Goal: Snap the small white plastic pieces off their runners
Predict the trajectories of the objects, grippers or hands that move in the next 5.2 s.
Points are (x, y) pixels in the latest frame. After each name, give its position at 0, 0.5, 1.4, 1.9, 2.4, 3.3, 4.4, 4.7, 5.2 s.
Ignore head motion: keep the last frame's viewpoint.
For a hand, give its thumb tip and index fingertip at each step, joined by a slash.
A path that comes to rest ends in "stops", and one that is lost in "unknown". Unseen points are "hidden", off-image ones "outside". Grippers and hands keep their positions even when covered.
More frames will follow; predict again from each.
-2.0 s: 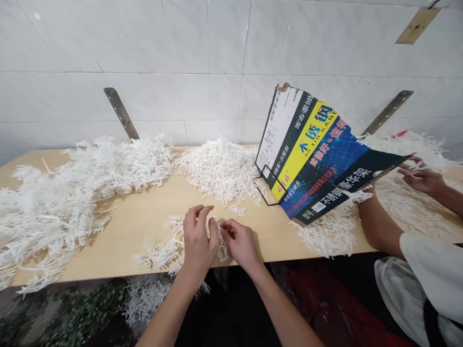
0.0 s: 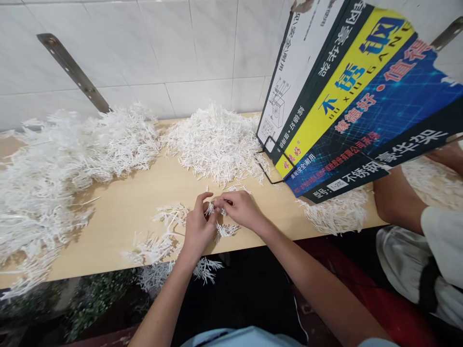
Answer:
white plastic branched runner: (188, 237) (187, 238) (188, 238) (188, 239) (191, 238) (189, 241) (191, 240) (191, 242) (170, 258)
left hand: (215, 209)/(213, 196) (212, 208)/(209, 195) (216, 209)/(211, 201) (219, 215)/(214, 196) (223, 210)/(221, 217) (226, 215)/(212, 228) (226, 213)/(225, 224) (229, 212)/(229, 222) (201, 226)/(201, 235)
right hand: (217, 202)/(215, 205) (215, 208)/(213, 204) (245, 179)/(239, 184) (220, 213)/(211, 206) (235, 192)/(233, 197) (250, 183)/(243, 188) (223, 207)/(222, 206) (237, 193)/(237, 202) (239, 190)/(234, 188)

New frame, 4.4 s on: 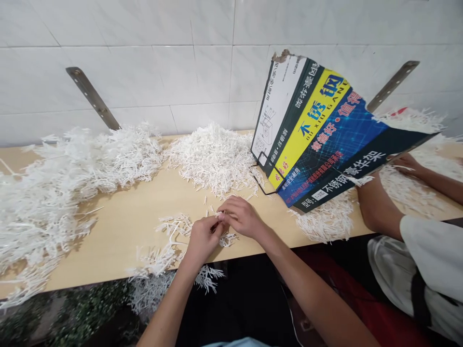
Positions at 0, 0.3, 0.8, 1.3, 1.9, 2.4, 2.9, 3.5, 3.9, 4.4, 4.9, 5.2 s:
white plastic branched runner: (190, 247) (189, 249) (169, 265) (163, 270) (168, 265) (195, 253) (193, 257) (194, 257) (195, 254) stops
left hand: (222, 221)/(222, 232) (225, 220)/(225, 229) (199, 234)/(199, 242) (183, 228)/(183, 238) (178, 217)/(181, 222) (194, 209)/(196, 215) (206, 218)/(206, 217) (205, 215)/(207, 219) (204, 218)/(205, 225) (204, 218)/(205, 224) (203, 214)/(203, 220) (205, 217)/(204, 224)
right hand: (220, 215)/(218, 215) (232, 202)/(232, 211) (234, 200)/(230, 198) (232, 204)/(226, 195) (199, 201)/(196, 191) (204, 217)/(203, 219) (213, 206)/(210, 207) (206, 206)/(208, 216) (218, 191)/(216, 197) (204, 207)/(205, 212) (207, 203)/(202, 193) (213, 196)/(214, 208)

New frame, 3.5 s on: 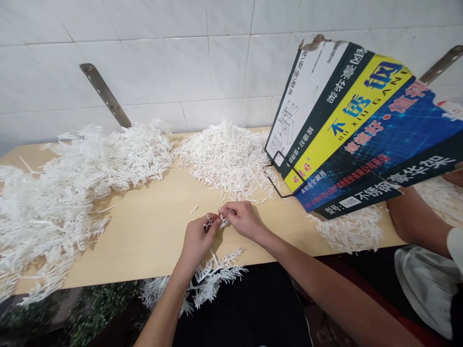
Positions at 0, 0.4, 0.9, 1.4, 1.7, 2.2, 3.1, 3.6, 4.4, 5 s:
white plastic branched runner: (208, 262) (210, 259) (212, 260) (211, 259) (213, 261) (217, 260) (222, 261) stops
right hand: (221, 209)/(222, 219) (234, 194)/(231, 200) (219, 210)/(219, 215) (222, 206)/(216, 195) (228, 199)/(229, 211) (218, 209)/(216, 198) (226, 205)/(224, 214) (231, 197)/(224, 194) (229, 198)/(224, 185) (231, 201)/(224, 192)

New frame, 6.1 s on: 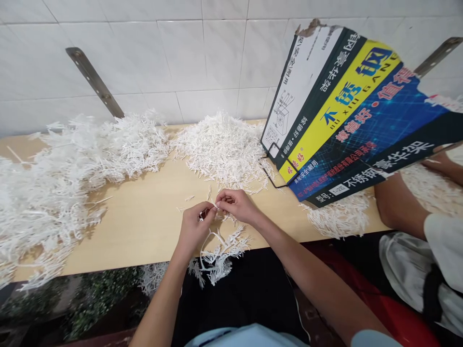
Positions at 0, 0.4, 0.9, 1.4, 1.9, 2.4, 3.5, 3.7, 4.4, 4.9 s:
white plastic branched runner: (217, 247) (219, 247) (216, 246) (217, 245) (215, 247) (216, 248) (216, 250) (214, 251) (209, 257) (212, 254)
left hand: (216, 207)/(219, 214) (214, 211)/(215, 220) (212, 202)/(215, 208) (212, 202)/(215, 203) (212, 203)/(214, 206) (213, 205)/(215, 209) (213, 206)/(216, 205) (209, 204)/(213, 205) (189, 212)/(192, 209) (189, 212)/(192, 209)
right hand: (218, 204)/(217, 205) (219, 197)/(222, 201) (214, 202)/(211, 201) (216, 201)/(213, 204) (214, 203)/(211, 203) (215, 203)/(216, 204) (300, 263)/(297, 272) (278, 267)/(271, 275) (200, 189)/(194, 171) (209, 198)/(202, 175)

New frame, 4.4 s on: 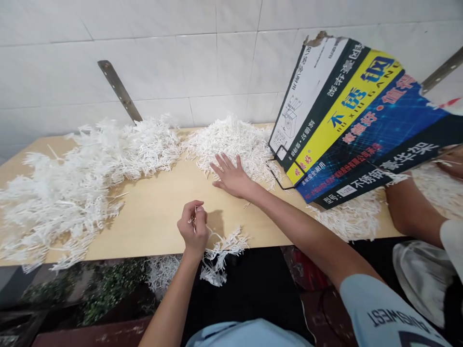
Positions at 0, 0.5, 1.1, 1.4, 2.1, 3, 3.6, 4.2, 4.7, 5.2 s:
white plastic branched runner: (218, 251) (222, 248) (222, 250) (222, 250) (218, 245) (236, 231) (234, 239) (232, 233) stops
left hand: (201, 208)/(203, 206) (201, 208)/(203, 206) (203, 207)/(205, 205) (206, 205)/(209, 205) (199, 199)/(202, 200) (223, 213)/(228, 205) (238, 219)/(229, 231) (236, 215)/(233, 225) stops
right hand: (210, 189)/(204, 172) (219, 197)/(213, 175) (217, 178)/(218, 167) (220, 167)/(222, 163) (200, 134)/(199, 136) (242, 218)/(242, 214) (240, 203)/(244, 209) (229, 201)/(225, 197) (234, 191)/(236, 193) (235, 185)/(230, 179)

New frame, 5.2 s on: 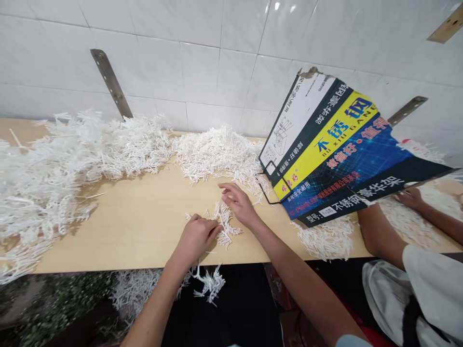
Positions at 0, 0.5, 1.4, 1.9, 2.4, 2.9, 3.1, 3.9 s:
left hand: (221, 225)/(215, 235) (214, 220)/(210, 230) (218, 220)/(214, 227) (212, 217)/(218, 217) (211, 219)/(218, 222) (212, 218)/(220, 220) (214, 216)/(221, 216) (217, 216)/(220, 217)
right hand: (223, 195)/(219, 188) (213, 223)/(217, 222) (216, 204)/(211, 195) (225, 193)/(225, 199) unknown

